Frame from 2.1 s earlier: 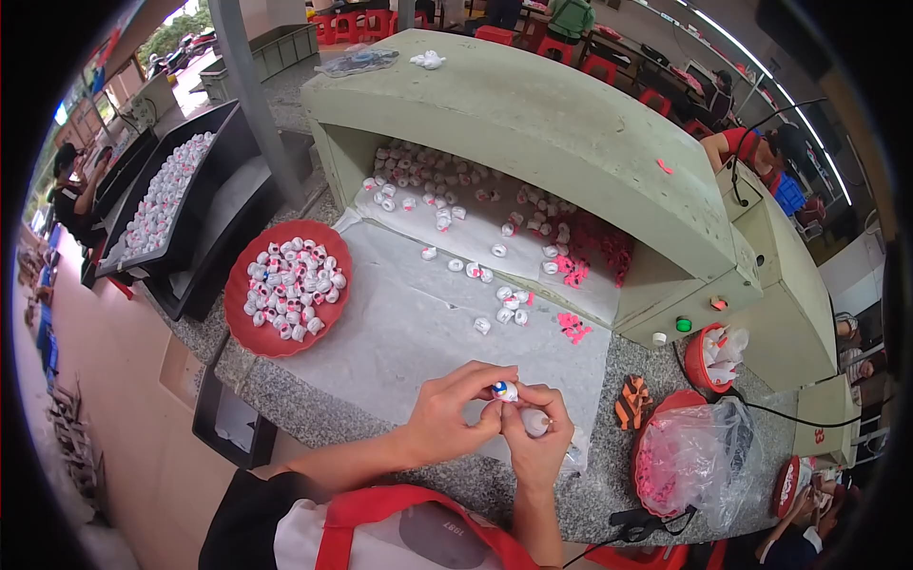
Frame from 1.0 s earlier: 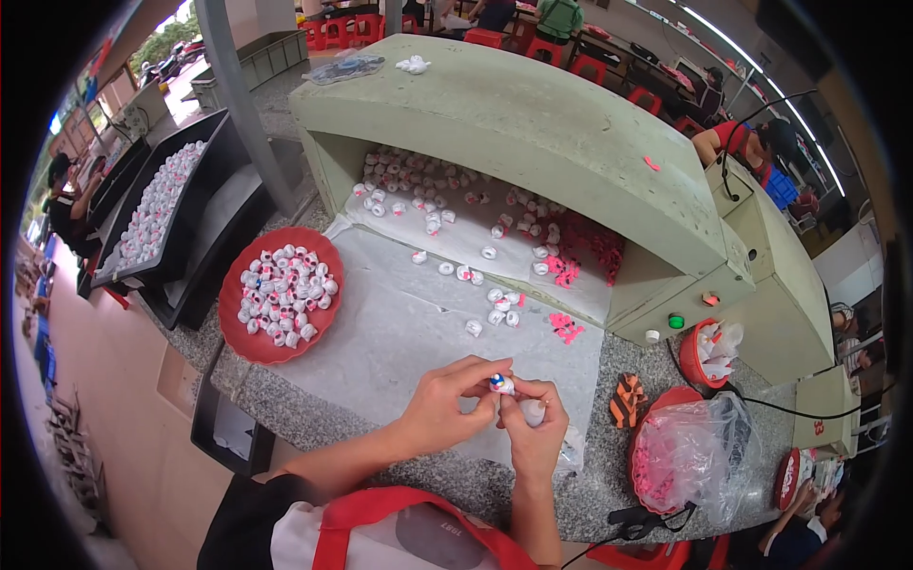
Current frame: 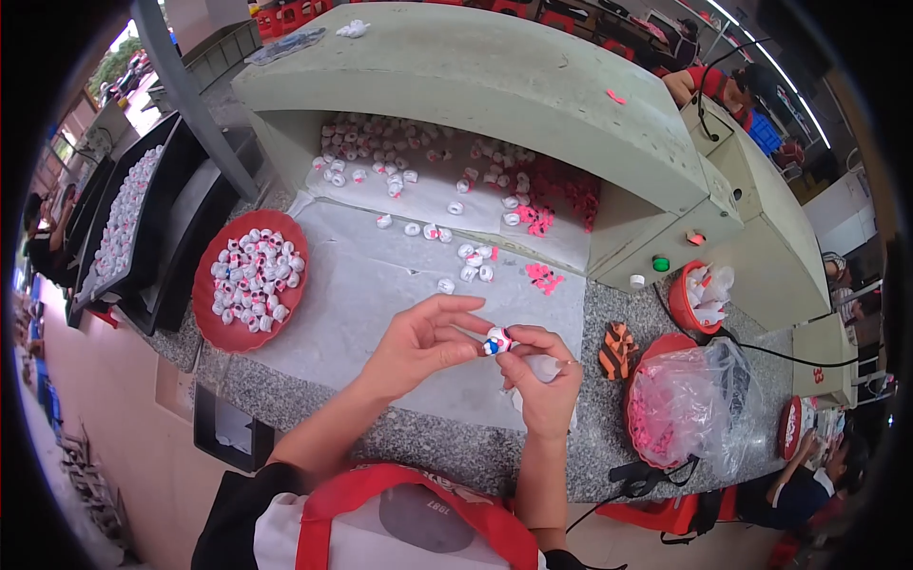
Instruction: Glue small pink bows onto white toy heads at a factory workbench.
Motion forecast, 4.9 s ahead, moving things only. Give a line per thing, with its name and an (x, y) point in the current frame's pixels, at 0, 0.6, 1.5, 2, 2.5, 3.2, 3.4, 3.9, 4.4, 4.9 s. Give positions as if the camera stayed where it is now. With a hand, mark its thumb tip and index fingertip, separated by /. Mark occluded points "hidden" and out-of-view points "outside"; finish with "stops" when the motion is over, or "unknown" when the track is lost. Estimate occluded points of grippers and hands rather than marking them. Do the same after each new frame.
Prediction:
translucent glue bottle: (544, 368) (527, 388) (529, 380) (541, 414) (526, 422) (521, 429) (547, 415) (619, 381) (536, 393) (567, 390)
orange and black striped cloth: (616, 351) (616, 351) (616, 351) (616, 351) (616, 351) (616, 351) (616, 351) (616, 348) (515, 354) (591, 349)
white toy head with blue trim: (496, 342) (476, 363) (231, 293) (231, 293) (231, 293) (231, 293) (231, 293) hidden hidden hidden
white toy head with pink trim: (384, 221) (384, 221) (431, 277) (467, 342) (465, 345) (463, 347) (467, 345) (505, 371) (499, 368) (493, 364)
left hand: (470, 346)/(479, 307) (467, 371)/(473, 346) (421, 274)/(431, 254) (470, 361)/(470, 326) (465, 361)/(468, 329) (463, 362)/(469, 326) (465, 364)/(466, 323) (498, 383)/(504, 351) (507, 384)/(516, 361) (492, 381)/(497, 345)
right hand: (499, 357)/(511, 334) (480, 373)/(495, 354) (501, 377)/(526, 355) (526, 410)/(552, 383) (509, 415)/(526, 398) (505, 422)/(522, 403) (544, 407)/(548, 389) (607, 369)/(618, 364) (526, 373)/(536, 365) (558, 389)/(584, 363)

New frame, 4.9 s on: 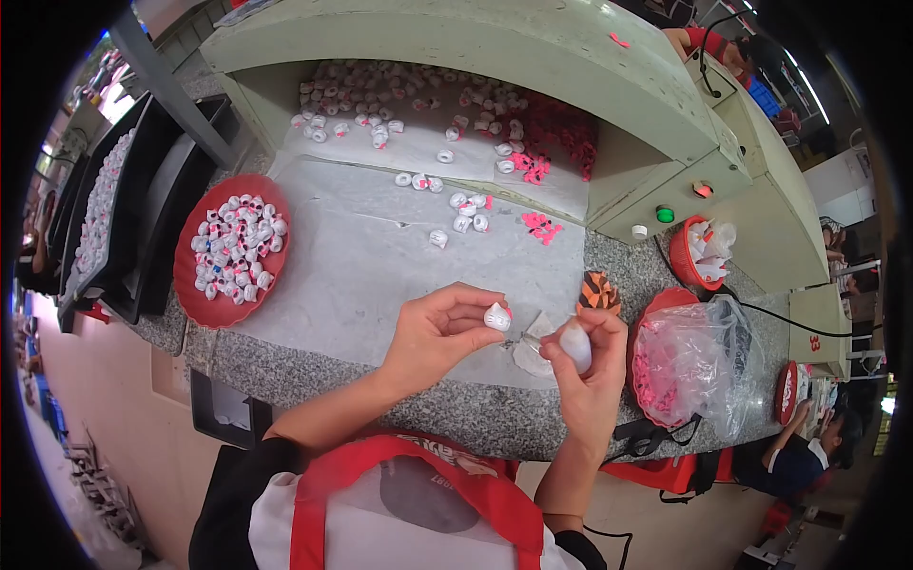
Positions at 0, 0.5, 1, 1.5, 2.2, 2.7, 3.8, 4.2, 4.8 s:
translucent glue bottle: (575, 343) (550, 399) (550, 400) (554, 399) (553, 403) (552, 405) (541, 328) (543, 339) (525, 348)
white toy head with pink trim: (496, 316) (489, 311) (489, 314) (487, 310) hidden hidden (482, 302) (488, 314) (489, 310)
right hand: (566, 343)/(592, 314) (538, 395)/(555, 371) (533, 391)/(551, 370) (535, 385)/(554, 367) (536, 389)/(556, 372) (535, 393)/(552, 376) (494, 322)/(503, 314) (496, 325)/(507, 316) (488, 324)/(501, 308)

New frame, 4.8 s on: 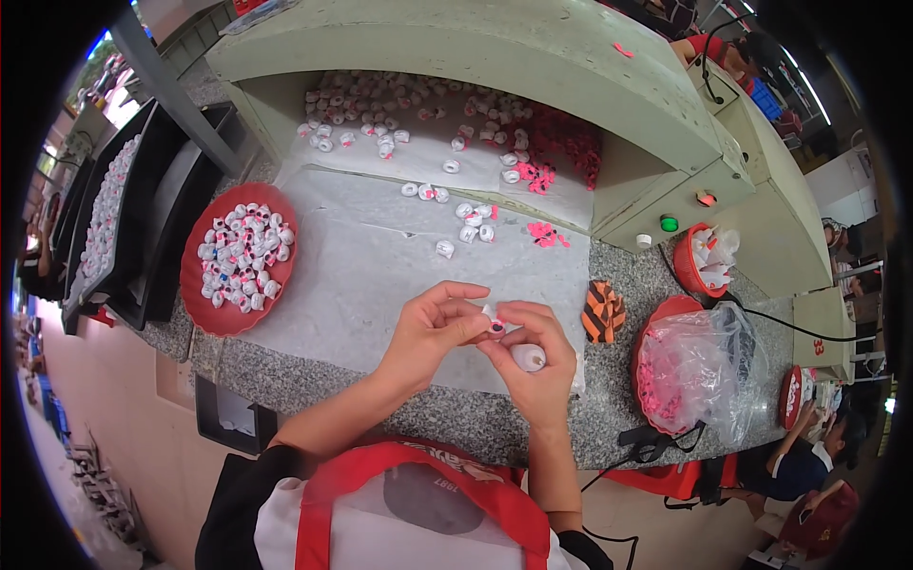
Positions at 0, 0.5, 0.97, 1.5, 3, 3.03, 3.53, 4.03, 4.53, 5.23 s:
translucent glue bottle: (529, 358) (528, 340) (421, 313) (525, 340) (535, 387) (536, 388) (534, 392) (539, 396) (559, 252) (539, 342)
white toy head with pink trim: (494, 321) (476, 329) (303, 261) hidden hidden hidden hidden hidden hidden hidden
white toy head with pink trim: (444, 248) (444, 248) (444, 248) (449, 260) (470, 309) (470, 309) (471, 309) (471, 310) (467, 319) (483, 317)
left hand: (480, 319)/(484, 298) (469, 347)/(474, 319) (307, 275)/(298, 252) (437, 253)/(454, 240) (461, 328)/(469, 287) (462, 328)/(469, 287) (461, 329)/(470, 286) (463, 330)/(470, 286) (458, 336)/(466, 300) (474, 335)/(483, 301)
right hand: (493, 334)/(506, 318) (480, 336)/(489, 323) (381, 313)/(392, 309) (496, 338)/(521, 316) unknown

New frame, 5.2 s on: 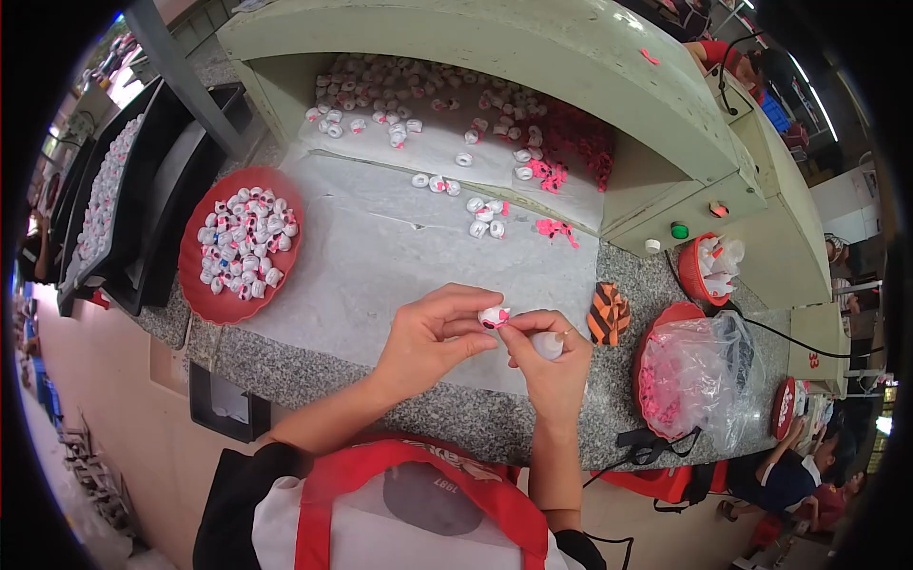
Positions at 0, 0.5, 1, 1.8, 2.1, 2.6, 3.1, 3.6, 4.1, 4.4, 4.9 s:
translucent glue bottle: (548, 343) (547, 350) (540, 355) (541, 347) (499, 326) (465, 319) (530, 332) (556, 398) stops
white toy head with pink trim: (492, 316) (494, 324) (491, 323) (491, 336) (448, 317) hidden hidden hidden hidden hidden hidden
white toy head with pink trim: (419, 180) (419, 180) (419, 180) (419, 180) (419, 180) (419, 180) (445, 254) (485, 307) stops
left hand: (482, 334)/(493, 300) (485, 334)/(499, 309) (482, 331)/(494, 308) (476, 349)/(480, 321) (437, 329)/(439, 307) (351, 205)/(349, 181) (430, 254)/(447, 232) (481, 326)/(483, 287) unknown
right hand: (505, 329)/(513, 322) (503, 336)/(512, 318) (500, 335)/(510, 319) (495, 349)/(506, 324) (452, 326)/(463, 307) (430, 318)/(440, 296) (516, 335)/(545, 303) (538, 394)/(560, 374) (536, 385)/(556, 367) (532, 378)/(554, 363) (533, 379)/(559, 366)

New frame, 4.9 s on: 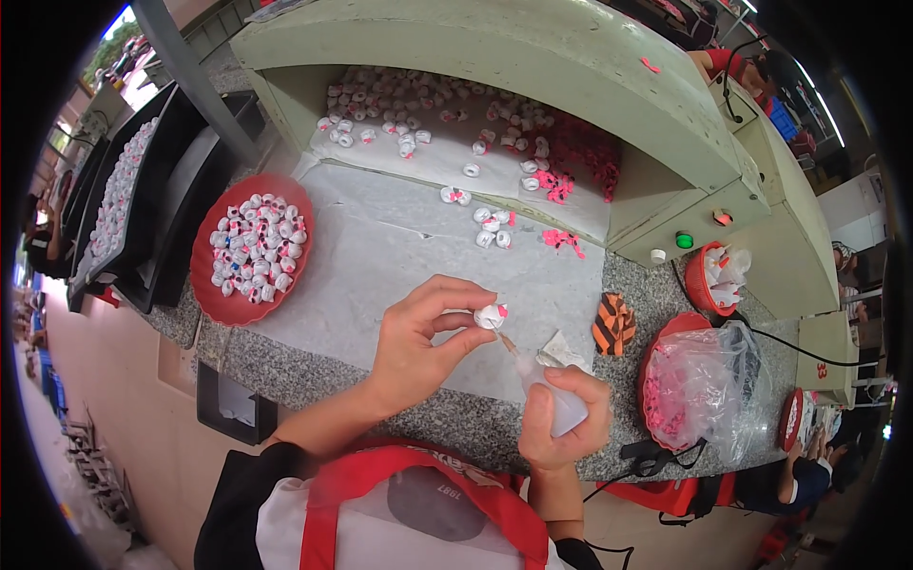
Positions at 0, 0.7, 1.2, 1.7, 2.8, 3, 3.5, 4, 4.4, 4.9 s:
translucent glue bottle: (553, 399) (564, 403) (578, 324) (573, 303) (545, 346) (541, 358) (547, 345) (542, 346) (539, 348) (559, 357)
white toy head with pink trim: (489, 316) (492, 315) (472, 306) (482, 309) (492, 330) (497, 327) (501, 328) (496, 325) (492, 323) (508, 350)
small pink bow: hidden hidden hidden (564, 279) (492, 337) (503, 332) (506, 333) (500, 330) (496, 326) hidden
left hand: (484, 334)/(490, 298) (483, 338)/(488, 297) (469, 329)/(473, 293) (473, 326)/(477, 295) (480, 345)/(493, 316) (482, 340)/(495, 313) (489, 336)/(504, 313) (486, 333)/(497, 310) (483, 327)/(494, 307) (492, 364)/(498, 331)
right hand: (535, 385)/(560, 372) (548, 392)/(566, 379) (570, 330)/(577, 315) (570, 295)/(579, 288) (505, 343)/(517, 332) (500, 345)/(515, 326) (502, 341)/(515, 325) (497, 338)/(512, 324) (500, 339)/(508, 323) (510, 359)/(524, 339)

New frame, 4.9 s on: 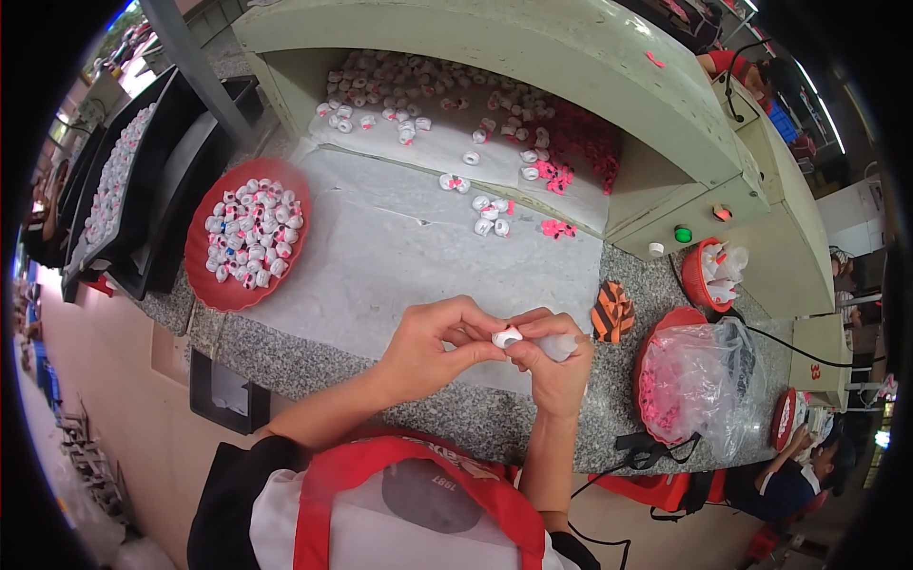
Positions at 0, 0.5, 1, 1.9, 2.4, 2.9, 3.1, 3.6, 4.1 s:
translucent glue bottle: (558, 346) (489, 309) (544, 334) (552, 391) (545, 391) (551, 390) (556, 394) (559, 395) (559, 373)
white toy head with pink trim: (506, 338) (307, 228) hidden hidden hidden hidden hidden hidden hidden
white toy head with pink trim: (448, 181) (448, 181) (450, 200) (477, 297) (479, 297) (486, 299) (488, 296) (487, 297) (479, 292)
left hand: (490, 352)/(497, 318) (312, 249)/(307, 229) (459, 216)/(459, 190) (481, 320)/(485, 276) (479, 321)/(484, 279) (483, 324)/(488, 281) (480, 323)/(484, 280) (479, 325)/(483, 281) (473, 318)/(477, 277)
right hand: (508, 347)/(523, 327) (452, 302)/(462, 293) (513, 331)/(530, 312) (530, 384)/(552, 364) (526, 377)/(543, 360) (533, 378)/(549, 362) (534, 380)/(556, 363) (539, 380)/(563, 365) (547, 361)/(562, 344)

